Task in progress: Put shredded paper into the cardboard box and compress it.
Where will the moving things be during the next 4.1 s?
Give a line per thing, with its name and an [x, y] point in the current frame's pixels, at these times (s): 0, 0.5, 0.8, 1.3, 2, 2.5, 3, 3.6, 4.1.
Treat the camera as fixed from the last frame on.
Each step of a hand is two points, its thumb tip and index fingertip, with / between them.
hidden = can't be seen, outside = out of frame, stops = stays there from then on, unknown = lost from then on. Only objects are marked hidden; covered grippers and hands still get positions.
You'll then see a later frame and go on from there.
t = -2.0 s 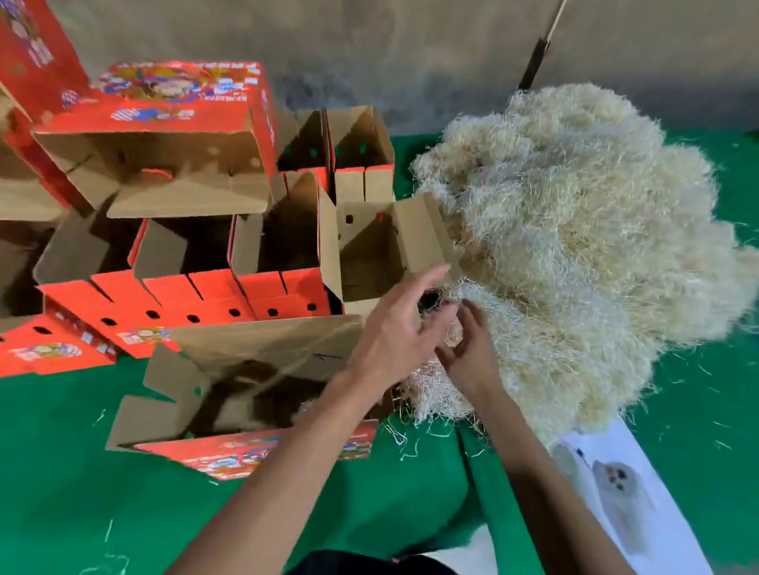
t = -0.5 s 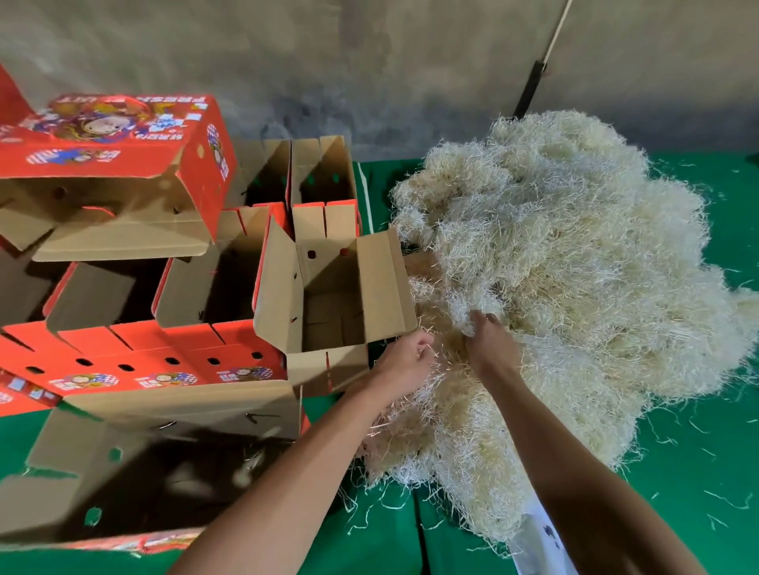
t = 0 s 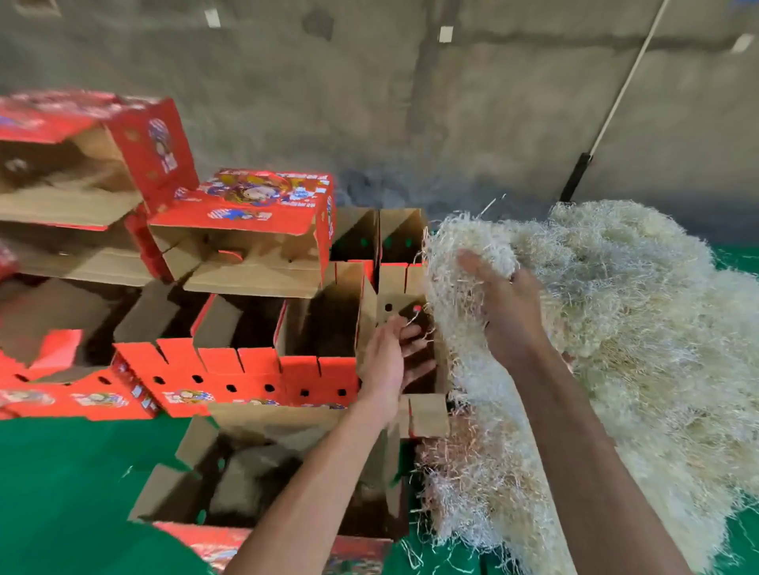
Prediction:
clump of white shredded paper: [465, 285] [320, 337] [297, 348] [300, 325] [324, 323] [312, 337] [316, 330] [301, 350] [300, 336]
left hand: [396, 320]/[410, 321] [265, 351]/[299, 347] [270, 352]/[286, 353] [279, 298]/[290, 319] [275, 290]/[311, 302] [250, 291]/[239, 307] [211, 282]/[236, 300] [282, 294]/[292, 311] [221, 294]/[241, 304]
right hand: [462, 256]/[461, 262] [376, 246]/[365, 260] [308, 345]/[337, 330] [314, 310]/[309, 314] [351, 261]/[352, 280] [376, 257]/[393, 268] [409, 254]/[402, 281] [301, 286]/[322, 310] [372, 271]/[382, 302]

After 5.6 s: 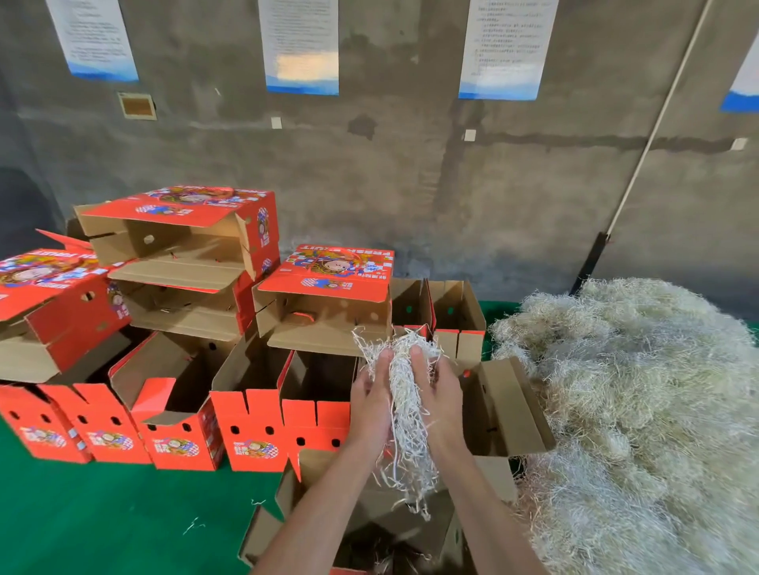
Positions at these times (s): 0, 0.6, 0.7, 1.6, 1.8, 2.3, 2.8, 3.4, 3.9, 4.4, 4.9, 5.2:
clump of white shredded paper: [406, 409] [401, 396] [398, 397] [386, 408] [405, 416] [410, 388] [402, 396] [397, 396] [401, 400] [411, 381] [411, 392] [404, 421]
left hand: [395, 350]/[389, 360] [363, 356]/[352, 370] [356, 349]/[349, 368] [377, 374]/[390, 379] [391, 358]/[384, 376] [334, 342]/[356, 347] [385, 366]/[371, 367] [372, 351]/[378, 368] [360, 342]/[362, 378] [324, 346]/[324, 361] [399, 344]/[407, 353] [371, 344]/[351, 362]
right hand: [412, 351]/[407, 363] [454, 333]/[459, 373] [461, 335]/[455, 377] [385, 358]/[391, 364] [410, 344]/[415, 376] [500, 321]/[459, 333] [457, 340]/[430, 360] [439, 356]/[423, 370] [445, 351]/[444, 384] [516, 348]/[505, 378] [408, 348]/[420, 349] [436, 344]/[429, 369]

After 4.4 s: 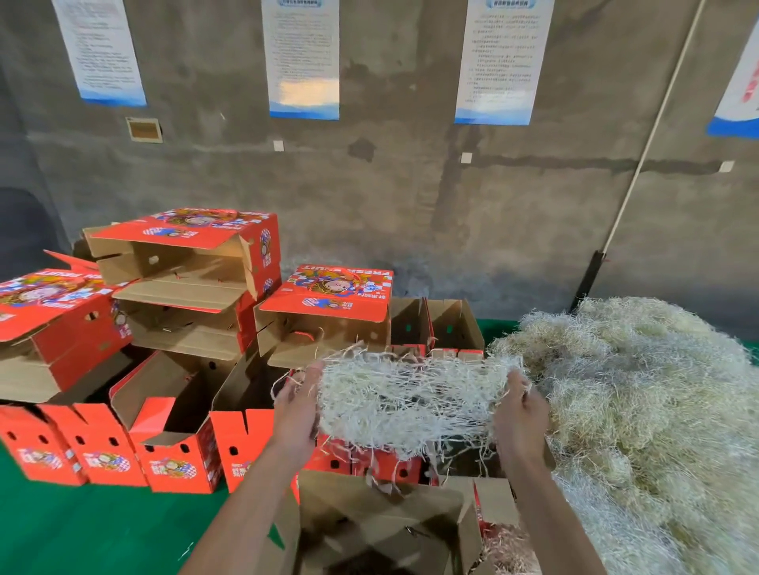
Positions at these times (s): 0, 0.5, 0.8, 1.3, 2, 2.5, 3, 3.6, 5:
clump of white shredded paper: [410, 401] [411, 412] [404, 442] [407, 419] [403, 450] [383, 474] [384, 532] [378, 557] outside
left hand: [325, 365]/[325, 380] [398, 364]/[407, 373] [371, 364]/[351, 381] [378, 354]/[372, 364] [394, 403]/[380, 392] [373, 418]/[338, 402] [371, 562]/[349, 504] [339, 552]/[343, 521] [337, 549]/[342, 557]
right hand: [513, 368]/[503, 398] [408, 368]/[419, 369] [435, 364]/[428, 388] [481, 357]/[449, 362] [443, 361]/[431, 378] [449, 402]/[440, 426] [401, 514]/[411, 524] [422, 546]/[415, 533] [406, 564]/[401, 568]

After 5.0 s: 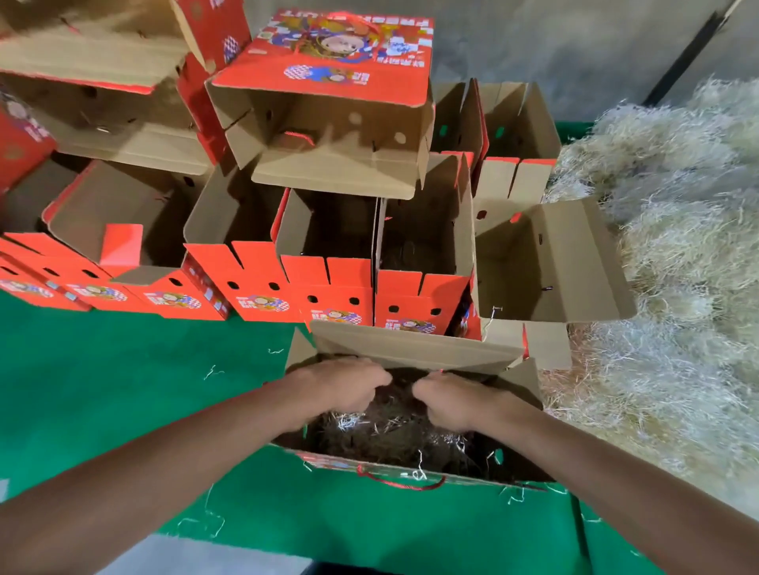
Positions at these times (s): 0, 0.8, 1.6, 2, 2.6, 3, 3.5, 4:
left hand: [363, 388]/[369, 395] [359, 392]/[372, 408] [359, 414]/[368, 394] [349, 430]/[351, 422] [356, 394]/[359, 394] [352, 423]/[363, 404] [347, 412]/[356, 407] [328, 424]/[332, 420]
right hand: [439, 403]/[434, 409] [458, 377]/[444, 381] [425, 414]/[424, 416] unknown

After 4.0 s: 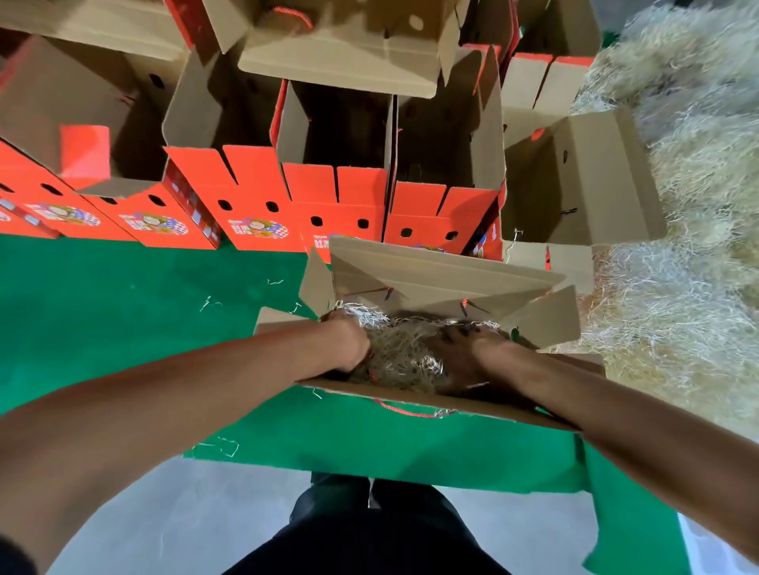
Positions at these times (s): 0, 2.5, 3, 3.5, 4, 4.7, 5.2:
clump of white shredded paper: [406, 352] [412, 360] [416, 365] [415, 360] [406, 358] [425, 368] [425, 368]
left hand: [338, 354]/[341, 350] [361, 349]/[361, 349] [366, 344]/[371, 345] [377, 334]/[392, 327] [355, 362]/[363, 352] [428, 260]/[459, 269] [423, 434]/[442, 430]
right hand: [439, 390]/[428, 337] [449, 354]/[451, 354] [452, 375]/[455, 361] [447, 356]/[443, 357] [426, 389]/[410, 351] [460, 269]/[459, 235] [417, 461]/[417, 449]

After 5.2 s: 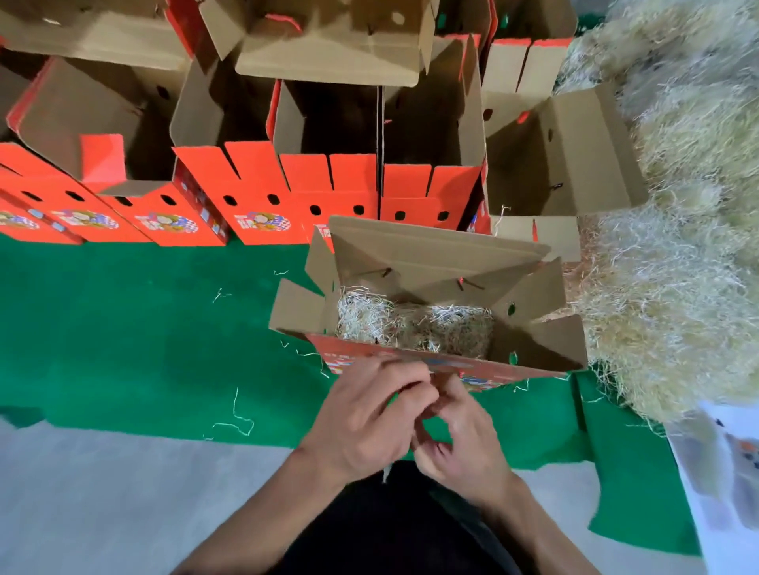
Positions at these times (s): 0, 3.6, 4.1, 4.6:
clump of white shredded paper: [412, 326] hidden hidden [351, 286]
open red cardboard gift box: [427, 311] hidden hidden [352, 278]

